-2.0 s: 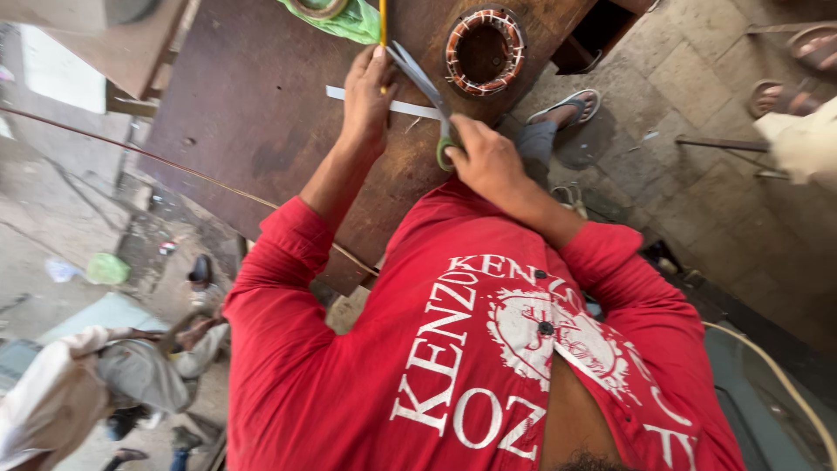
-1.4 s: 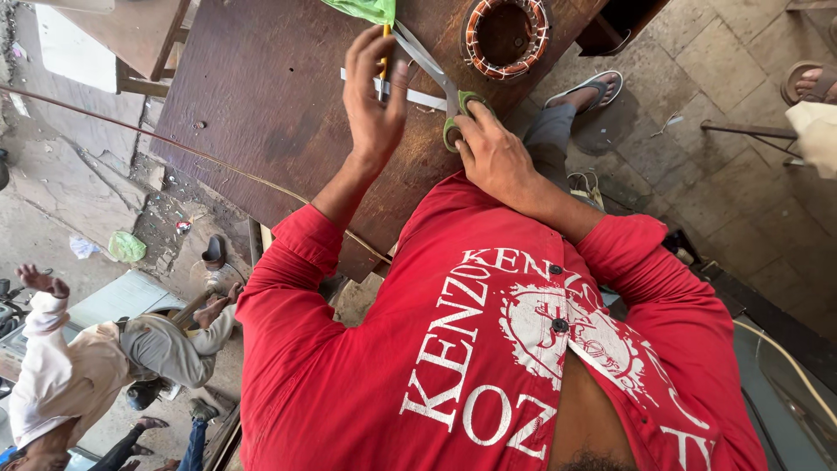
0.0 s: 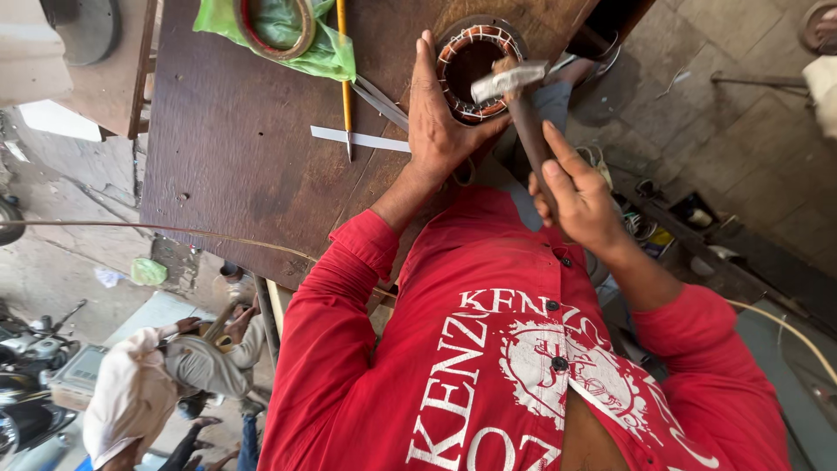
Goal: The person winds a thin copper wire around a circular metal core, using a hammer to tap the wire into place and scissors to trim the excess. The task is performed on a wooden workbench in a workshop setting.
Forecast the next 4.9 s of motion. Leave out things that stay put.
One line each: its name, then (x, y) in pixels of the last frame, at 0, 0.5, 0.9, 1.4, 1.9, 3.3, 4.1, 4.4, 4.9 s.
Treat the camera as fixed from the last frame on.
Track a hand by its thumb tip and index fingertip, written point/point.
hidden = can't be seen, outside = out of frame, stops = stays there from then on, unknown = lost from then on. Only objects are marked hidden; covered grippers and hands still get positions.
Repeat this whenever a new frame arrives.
copper-wound circular stator core: (479, 71) (482, 72) (487, 68) (487, 76) (486, 90) (501, 103) (504, 105) (512, 93) (511, 96)
hammer with wooden handle: (526, 128) (515, 113) (519, 115) (555, 95) (535, 122) (553, 131) (551, 135) (531, 134) (547, 146)
left hand: (510, 115)/(419, 45) (509, 110)/(422, 37) (513, 110)/(426, 39) (506, 142)/(460, 23) (497, 126)/(473, 34) (509, 141)/(496, 57) (515, 149)/(463, 59) (517, 136)/(460, 53) (513, 140)/(481, 47)
right hand: (544, 167)/(542, 122) (520, 154)/(520, 111) (543, 151)/(537, 110) (567, 150)/(561, 104) (565, 164)/(552, 122) (591, 158)/(580, 115) (559, 193)/(561, 147) (562, 176)/(555, 132) (580, 174)/(569, 134)

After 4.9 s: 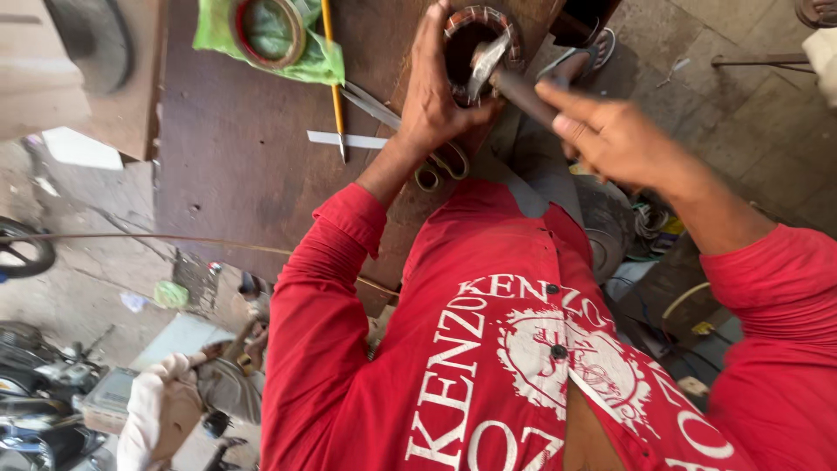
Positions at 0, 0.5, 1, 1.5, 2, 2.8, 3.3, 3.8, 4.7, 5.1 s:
copper-wound circular stator core: (477, 52) (455, 46) (468, 44) (469, 54) (464, 49) (459, 66) (464, 59) (469, 72) (490, 51) (469, 42)
hammer with wooden handle: (526, 97) (518, 69) (534, 61) (553, 98) (479, 87) (532, 25) outside (535, 9) stops
left hand: (495, 102)/(437, 11) (489, 101)/(410, 10) (494, 88)/outside (491, 104)/(413, 3) (435, 117)/(365, 78) (430, 57)/(417, 51) (438, 43)/(422, 56) (393, 108)/(366, 80) (477, 53)/(491, 46) (396, 73)/(380, 44)
right hand: (564, 116)/(546, 79) (545, 113)/(533, 67) (569, 92)/(549, 50) (568, 119)/(554, 74) (504, 105)/(492, 64) (544, 55)/(552, 11) (506, 5)/outside (387, 33)/outside (547, 62)/(545, 3) (505, 32)/outside

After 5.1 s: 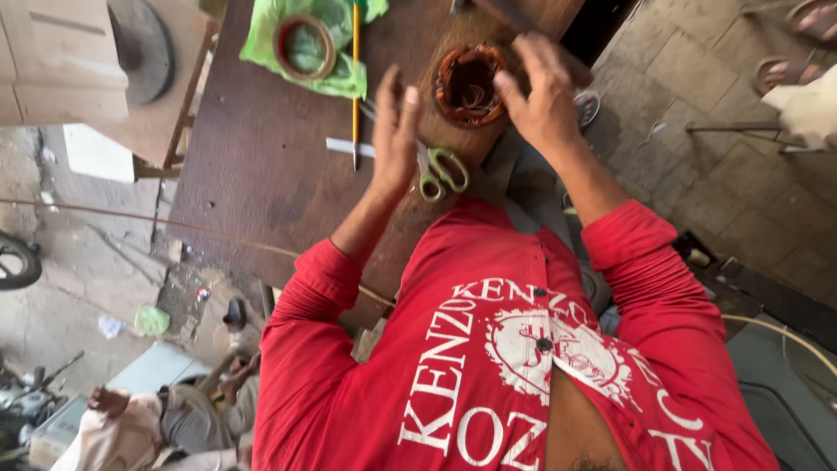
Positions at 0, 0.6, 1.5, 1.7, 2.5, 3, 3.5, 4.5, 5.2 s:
copper-wound circular stator core: (471, 85) (455, 88) (473, 105) (461, 107) (461, 107) (436, 108) (454, 110) (458, 119) (469, 115)
hammer with wooden handle: (518, 22) (518, 22) (518, 22) (518, 22) (518, 22) (518, 22) (521, 37) (708, 198) (580, 266)
left hand: (407, 100)/(398, 78) (442, 126)/(429, 106) (447, 32)/(446, 17) (425, 44)/(430, 9) (463, 35)/outside (419, 105)/(405, 85) (457, 119)/(443, 85) (455, 81)/(464, 92) (458, 82)/(462, 97)
right hand: (501, 80)/(518, 47) (579, 66)/(591, 47) (494, 98)/(501, 65) (512, 76)/(511, 66) (562, 96)/(565, 85) (795, 118)/(812, 96) (487, 70)/(503, 28) (576, 165)/(599, 140) (535, 236)/(539, 244)

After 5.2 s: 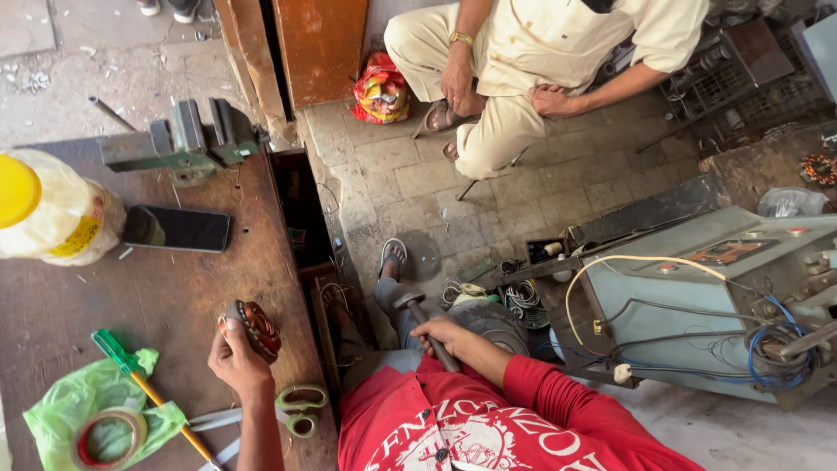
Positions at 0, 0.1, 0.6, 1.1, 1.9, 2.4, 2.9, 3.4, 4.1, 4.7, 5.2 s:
copper-wound circular stator core: (255, 331) (252, 325) (260, 327) (261, 330) (262, 322) (265, 325) (262, 329) (260, 324) (236, 336) (231, 333) (226, 336)
hammer with wooden handle: (428, 330) (424, 322) (430, 321) (424, 322) (441, 265) (429, 264) (428, 330) (435, 318) (314, 292) (252, 352) (240, 357)
left hand: (229, 318)/(246, 320) (227, 322)/(245, 326) (228, 331)/(245, 328) (232, 335)/(249, 332) (245, 319)/(261, 315) (245, 315)/(261, 314) (240, 317)/(256, 316) (234, 313)/(251, 310) (210, 324)/(225, 323) (205, 318)/(226, 318) (203, 313)/(224, 315)
right hand: (407, 326)/(416, 328) (408, 330)/(414, 330) (404, 335)/(413, 335) (395, 329)/(404, 333) (435, 271)/(425, 267) (416, 275)/(414, 269) (407, 335)/(414, 335) (416, 324)/(422, 324) (347, 306)/(339, 274) (312, 329)/(284, 311) (309, 329)/(281, 311)

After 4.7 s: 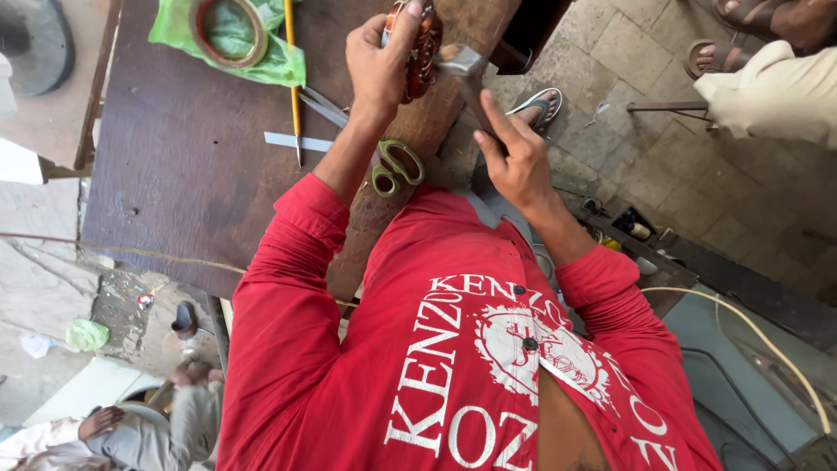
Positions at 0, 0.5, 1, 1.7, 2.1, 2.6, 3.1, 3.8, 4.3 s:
hammer with wooden handle: (476, 98) (459, 91) (475, 81) (468, 93) (485, 104) (468, 94) (485, 93) (461, 95) (463, 84)
left hand: (407, 6)/(415, 29) outside/(417, 24) outside/(422, 20) outside/(422, 25) outside/(425, 32) outside/(432, 26) outside/(419, 13) outside/(425, 34) outside/(421, 22)
right hand: (472, 130)/(480, 86) (469, 126)/(475, 83) (476, 122)/(490, 79) (478, 129)/(488, 86) (478, 130)/(488, 86) (474, 127)/(480, 89) (482, 124)/(499, 80) (472, 132)/(474, 90) (475, 122)/(486, 79)

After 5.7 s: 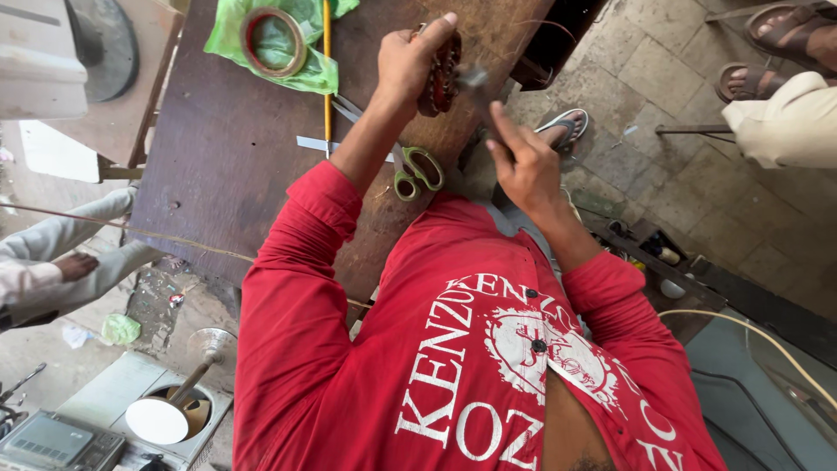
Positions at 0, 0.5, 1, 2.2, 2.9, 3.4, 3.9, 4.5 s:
copper-wound circular stator core: (439, 69) (444, 72) (453, 29) (446, 83) (449, 122) (468, 91) (461, 102) (456, 86)
hammer with wooden handle: (487, 109) (494, 101) (522, 93) (490, 120) (572, 12) (515, 15) stops
left hand: (451, 23)/(446, 52) (450, 19)/(452, 45) (444, 31)/(452, 41) (426, 32)/(442, 55) (428, 120)/(440, 80) (452, 84)/(457, 41) (448, 82)/(450, 50) (448, 96)/(446, 61)
right hand: (494, 142)/(501, 102) (494, 132)/(504, 94) (510, 143)/(534, 105) (494, 149)/(507, 109) (570, 51)/(591, 16) (488, 73)/(497, 42) (473, 68)/(473, 66) (471, 83)/(477, 65)

